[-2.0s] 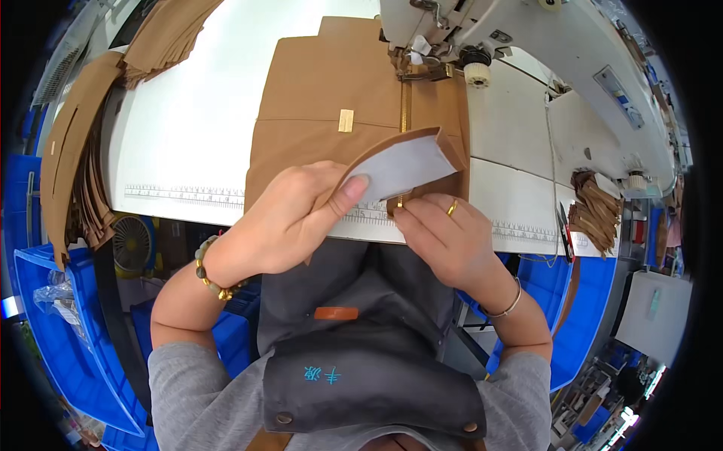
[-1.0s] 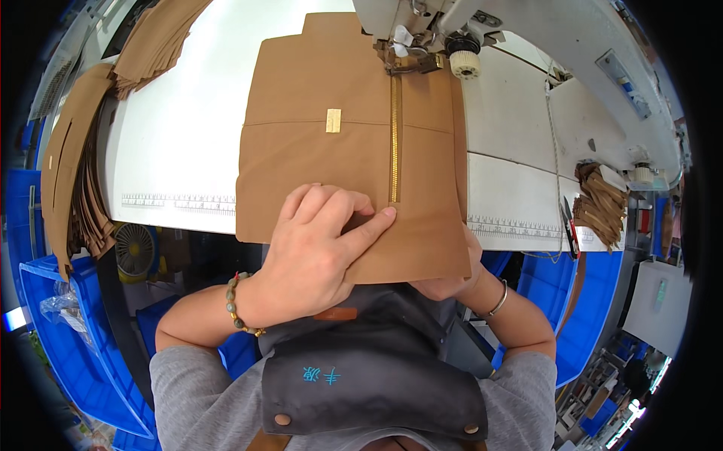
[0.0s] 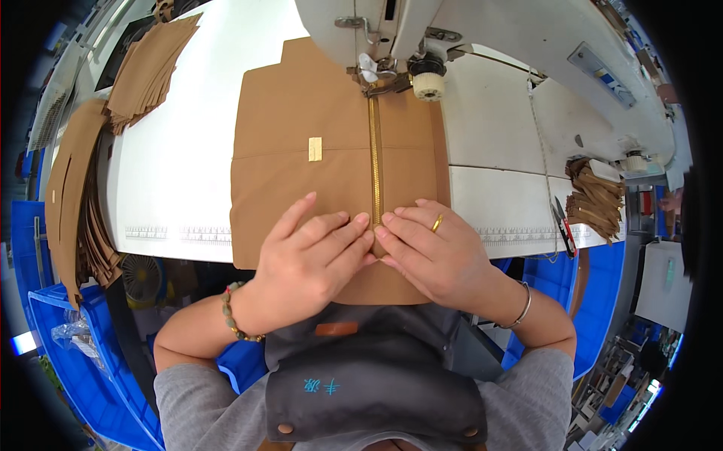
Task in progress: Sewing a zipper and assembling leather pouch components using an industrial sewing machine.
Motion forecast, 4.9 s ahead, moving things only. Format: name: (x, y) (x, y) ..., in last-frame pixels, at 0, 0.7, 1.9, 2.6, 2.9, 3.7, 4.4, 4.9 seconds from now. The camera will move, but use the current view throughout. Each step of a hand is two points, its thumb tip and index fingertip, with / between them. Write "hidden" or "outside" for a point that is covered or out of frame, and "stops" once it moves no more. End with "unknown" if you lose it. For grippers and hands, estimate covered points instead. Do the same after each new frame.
brown leather panel with gold zipper: (341, 169) (344, 136) (336, 137) (336, 124) (337, 108) (325, 85) (320, 79) (315, 74)
left hand: (355, 265)/(367, 228) (357, 237)/(355, 159) (364, 187)/(364, 112) (363, 221)/(365, 162) (364, 205)/(365, 147) (365, 168)/(365, 118) (366, 156)/(366, 112) (363, 155)/(360, 110)
right hand: (389, 261)/(385, 233) (375, 219)/(366, 166) (382, 200)/(383, 135) (389, 215)/(384, 169) (388, 202)/(389, 155) (409, 148)/(402, 119) (387, 156)/(385, 117) (415, 158)/(413, 123)

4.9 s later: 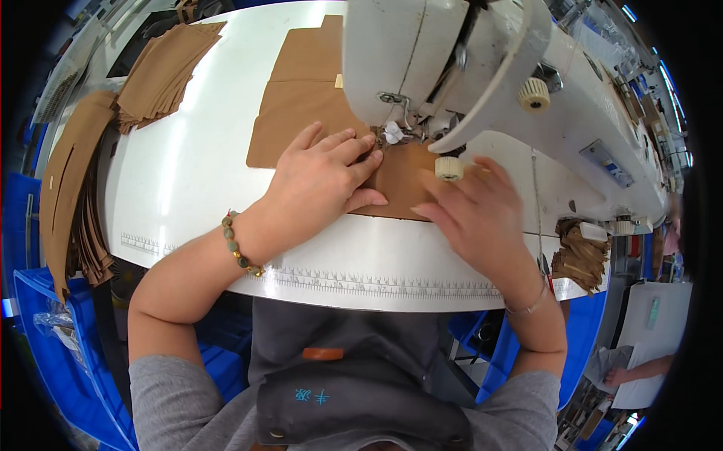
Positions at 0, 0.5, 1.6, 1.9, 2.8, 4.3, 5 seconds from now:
brown leather panel with gold zipper: (339, 110) (351, 110) (351, 110) (337, 120) (442, 161) (429, 160) (438, 175)
sewing machine handwheel: hidden (669, 208) (664, 219) (658, 217) (653, 204) (656, 205) (674, 213)
left hand: (374, 199)/(377, 154) (388, 203)/(388, 155) (386, 200)/(387, 156) (440, 228)/(443, 177) (338, 200)/(366, 194) (403, 194)/(409, 182) (396, 200)/(406, 182)
right hand: (424, 210)/(428, 176) (667, 209)/(662, 203) (654, 230)/(652, 220) (647, 230)/(647, 221) (663, 200)/(657, 199) (664, 207)/(659, 208) (426, 288)/(420, 268)

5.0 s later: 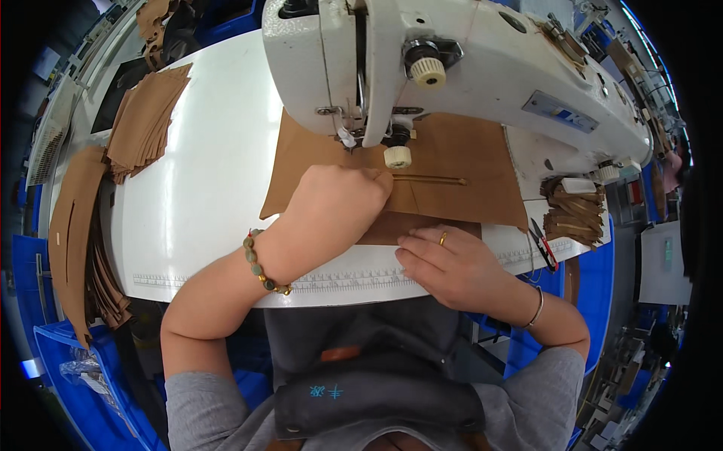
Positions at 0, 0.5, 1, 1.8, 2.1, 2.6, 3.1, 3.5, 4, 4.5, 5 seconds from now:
brown leather panel with gold zipper: (404, 167) (409, 159) (420, 162) (396, 147) (397, 152) (398, 147) (401, 144) (395, 146) (380, 156) (398, 147) (395, 143)
left hand: (371, 199)/(377, 180) (387, 197)/(405, 167) (387, 209)/(400, 177) (324, 179)/(327, 174) (334, 195)/(336, 182) (318, 187)/(319, 156) (343, 126)/(340, 104) (345, 130)/(341, 100) (250, 102)/(245, 87) (352, 208)/(353, 172) (356, 198)/(358, 164)
right hand: (417, 274)/(406, 256) (395, 264)/(385, 243) (519, 210)/(520, 204) (401, 184)/(404, 178) (390, 200)/(386, 180) (380, 192)/(376, 173) (384, 180)/(380, 170) (383, 192)/(379, 178) (369, 240)/(372, 179) (392, 236)/(385, 169) (398, 231)/(393, 158)

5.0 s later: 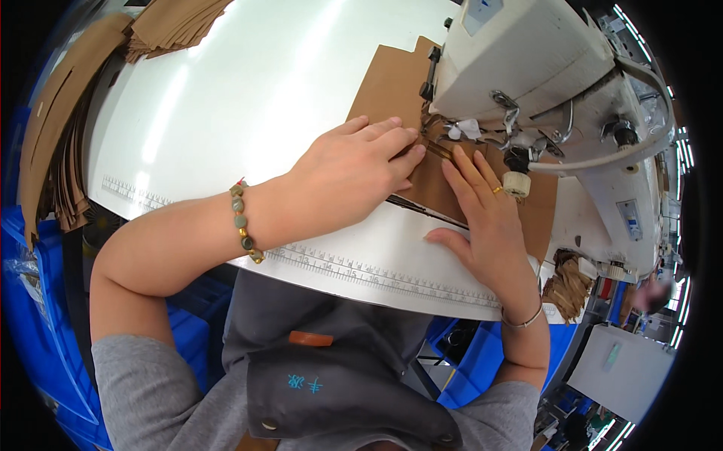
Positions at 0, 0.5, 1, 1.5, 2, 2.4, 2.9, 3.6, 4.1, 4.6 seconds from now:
brown leather panel with gold zipper: (463, 149) (461, 142) (456, 141) (458, 142) (459, 141) (460, 143) (458, 150) (453, 160) stops
sewing machine handwheel: hidden (682, 261) (664, 267) (657, 272) (658, 272) (657, 274) (652, 269) hidden hidden hidden
left hand: (398, 183)/(416, 150) (403, 180)/(416, 146) (402, 183)/(415, 150) (399, 177)/(418, 154) (398, 176)/(418, 154) (399, 178)/(416, 156) (399, 184)/(414, 151) (388, 181)/(403, 147) (387, 181)/(403, 147) (386, 174)/(402, 144)
right hand: (424, 235)/(451, 162) (676, 259)/(676, 260) (665, 266)/(655, 264) (657, 267)/(648, 261) (660, 266)/(653, 262) (657, 267)/(650, 260) (638, 275)/(637, 275) (493, 206)/(508, 190) (408, 195)/(427, 167) (410, 189)/(429, 161)

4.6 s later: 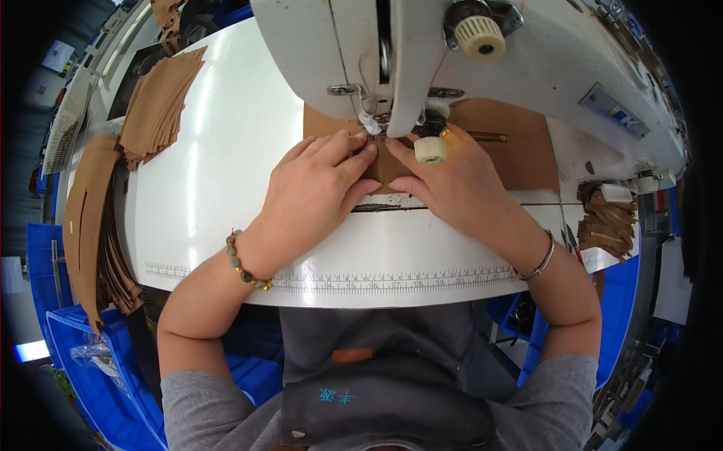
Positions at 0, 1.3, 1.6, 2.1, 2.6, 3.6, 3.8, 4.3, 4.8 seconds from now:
brown leather panel with gold zipper: (424, 141) (424, 139) (423, 135) (432, 219) (417, 228) (420, 232) (419, 234) (419, 224) (421, 216)
left hand: (365, 185)/(367, 153) (367, 180)/(366, 148) (367, 176)/(365, 147) (349, 201)/(350, 161) (361, 209)/(360, 159) (371, 223)/(369, 157) (373, 225)/(369, 157) (376, 225)/(373, 157) (378, 217)/(373, 154)
right hand: (397, 189)/(404, 155) (393, 184)/(386, 140) (396, 186)/(403, 156) (404, 208)/(398, 165) (390, 229)/(389, 170) (395, 226)/(406, 161) (396, 231)/(397, 147) (395, 229)/(399, 155) (400, 223)/(402, 154)

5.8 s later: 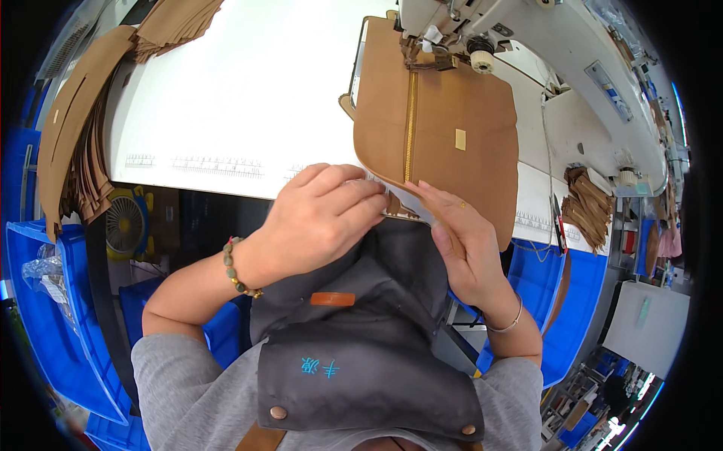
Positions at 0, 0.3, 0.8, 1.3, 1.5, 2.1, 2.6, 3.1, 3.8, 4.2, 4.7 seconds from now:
brown leather panel with gold zipper: (438, 141) (437, 141) (438, 140) (438, 141) (438, 141) (439, 144) (463, 149) (463, 145) (468, 144) (466, 139) (460, 145)
left hand: (371, 213)/(380, 198) (372, 214)/(383, 198) (383, 220)/(389, 203) (375, 216)/(388, 200) (374, 216)/(387, 198) (372, 218)/(387, 199) (399, 220)/(399, 206) (403, 227)/(402, 212) (400, 230)/(398, 219) (397, 232)/(400, 218) (384, 233)/(393, 220)
right hand: (429, 232)/(412, 195) (431, 231)/(412, 194) (430, 231)/(411, 195) (431, 229)/(413, 194) (433, 231)/(416, 194) (416, 252)/(410, 200) (538, 161)/(516, 146) (485, 203)/(493, 169) (486, 146)/(488, 117) (491, 134)/(490, 110) (492, 173)/(492, 151)

